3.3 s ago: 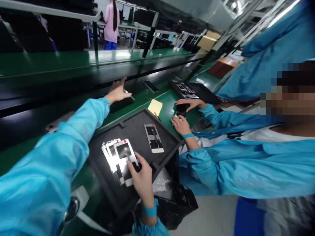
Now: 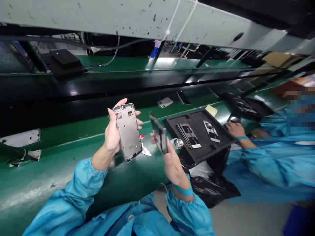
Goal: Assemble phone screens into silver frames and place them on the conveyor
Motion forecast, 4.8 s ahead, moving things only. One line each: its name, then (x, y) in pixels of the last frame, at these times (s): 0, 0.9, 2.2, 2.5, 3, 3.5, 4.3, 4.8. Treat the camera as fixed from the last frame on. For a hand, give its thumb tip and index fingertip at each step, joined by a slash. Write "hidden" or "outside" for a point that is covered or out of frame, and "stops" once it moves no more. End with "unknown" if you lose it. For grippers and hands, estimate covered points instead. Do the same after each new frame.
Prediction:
silver phone frame: (128, 132) (127, 127) (136, 133) (137, 133) (139, 139) (141, 153) (139, 153) (119, 131)
black phone screen: hidden (145, 139) (139, 130) (137, 128) (139, 138) (141, 153) (139, 153) (119, 131)
left hand: (108, 103)/(127, 99) (111, 106)/(120, 94) (137, 119)/(134, 110) (139, 118)/(133, 108) (125, 108)/(141, 113) (142, 119)/(159, 131) (147, 125)/(153, 122) (102, 96)/(114, 96)

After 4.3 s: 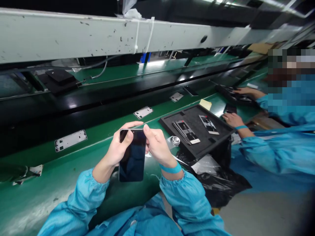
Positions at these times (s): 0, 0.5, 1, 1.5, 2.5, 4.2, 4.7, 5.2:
silver phone frame: (132, 155) (112, 136) (116, 136) (112, 137) (134, 110) (163, 100) stops
black phone screen: (132, 155) (112, 136) (116, 136) (112, 137) (134, 110) (163, 100) stops
silver phone frame: (176, 97) (176, 97) (176, 97) (176, 97) (176, 97) (199, 76) (189, 105) (176, 146)
black phone screen: (209, 125) (209, 125) (209, 125) (209, 125) (209, 125) (221, 112) (196, 113) (183, 124)
left hand: (133, 127)/(142, 123) (92, 106)/(104, 104) (93, 107)/(104, 105) (85, 109)/(102, 105) (131, 91)/(133, 93) (181, 68)/(172, 73) unknown
right hand: (143, 122)/(144, 143) (130, 151)/(132, 169) (118, 163)/(122, 177) (132, 151)/(131, 169) (220, 132)/(209, 141) (217, 110)/(223, 111) (187, 114)/(190, 122) (197, 127)/(184, 113)

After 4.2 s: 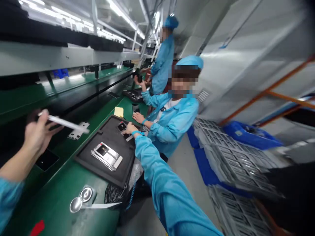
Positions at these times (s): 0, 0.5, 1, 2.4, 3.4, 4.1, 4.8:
silver phone frame: (64, 123) (53, 170) outside hidden outside hidden outside
black phone screen: (125, 130) (66, 186) outside outside outside outside outside
right hand: (122, 130)/(127, 127) (50, 200)/(77, 188) unknown

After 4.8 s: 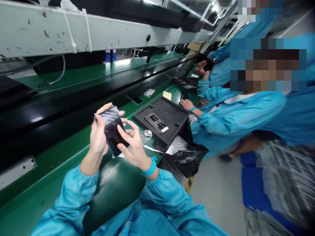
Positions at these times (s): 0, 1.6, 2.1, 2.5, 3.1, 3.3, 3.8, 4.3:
silver phone frame: (113, 131) (103, 128) (97, 121) (108, 116) (122, 105) stops
black phone screen: (113, 130) (103, 128) (97, 121) (108, 116) (122, 105) stops
silver phone frame: (149, 93) (149, 93) (149, 93) (149, 93) (149, 93) (178, 71) (167, 75) (144, 122)
black phone screen: (158, 123) (158, 123) (158, 123) (159, 120) (153, 127) (155, 125) (160, 120) (171, 113)
left hand: (98, 112)/(112, 107) (73, 108)/(89, 107) (78, 112)/(92, 105) (110, 96)/(108, 96) (160, 92)/(153, 84) (162, 89)/(158, 83) (157, 76)/(150, 70) (147, 94)/(156, 98)
right hand: (117, 144)/(118, 122) (111, 150)/(114, 158) (151, 135)/(131, 134) (159, 119)/(159, 117) (155, 134)/(157, 125) (157, 129)/(158, 126) (159, 124)/(164, 120) (176, 113)/(171, 118)

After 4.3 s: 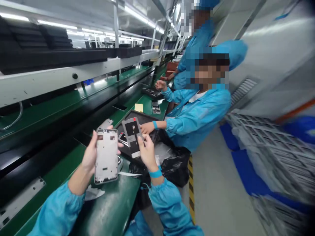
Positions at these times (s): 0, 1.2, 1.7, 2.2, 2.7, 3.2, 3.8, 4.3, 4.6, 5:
silver phone frame: (106, 155) (68, 163) (89, 181) (86, 197) (89, 169) (84, 170) (84, 172) (75, 174) (84, 174) (86, 166)
black phone screen: (133, 136) (15, 152) (66, 160) (73, 175) (83, 194) (77, 195) (71, 179) (64, 178) (70, 178) (57, 182)
left hand: (98, 128)/(114, 126) outside/(35, 145) (5, 180)/(67, 156) outside/(21, 188) outside/(32, 153) outside/(26, 163) (21, 188)/(42, 163) (1, 205)/(35, 166) (27, 190)/(45, 163) (22, 177)/(53, 152)
right hand: (137, 136)/(137, 139) (89, 177)/(95, 181) (88, 171)/(84, 185) unknown

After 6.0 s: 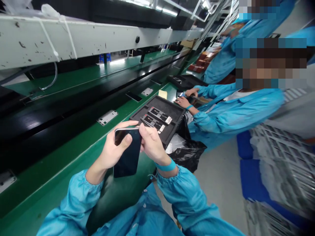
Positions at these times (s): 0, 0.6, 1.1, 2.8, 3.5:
silver phone frame: (127, 152) (110, 135) (111, 124) hidden hidden
black phone screen: (127, 152) (110, 135) (111, 124) hidden hidden
silver phone frame: (147, 92) (147, 92) (147, 92) (159, 81) (166, 118)
black phone screen: (153, 123) (153, 123) (153, 123) (155, 126) (170, 115)
left hand: (134, 132)/(139, 126) (96, 109)/(100, 106) (89, 105)/(94, 103) (159, 87)/(154, 80) (131, 95)/(142, 98)
right hand: (135, 121)/(134, 141) (126, 147)/(132, 164) (122, 144)/(123, 158) (152, 138)/(153, 125) (163, 125)/(169, 116)

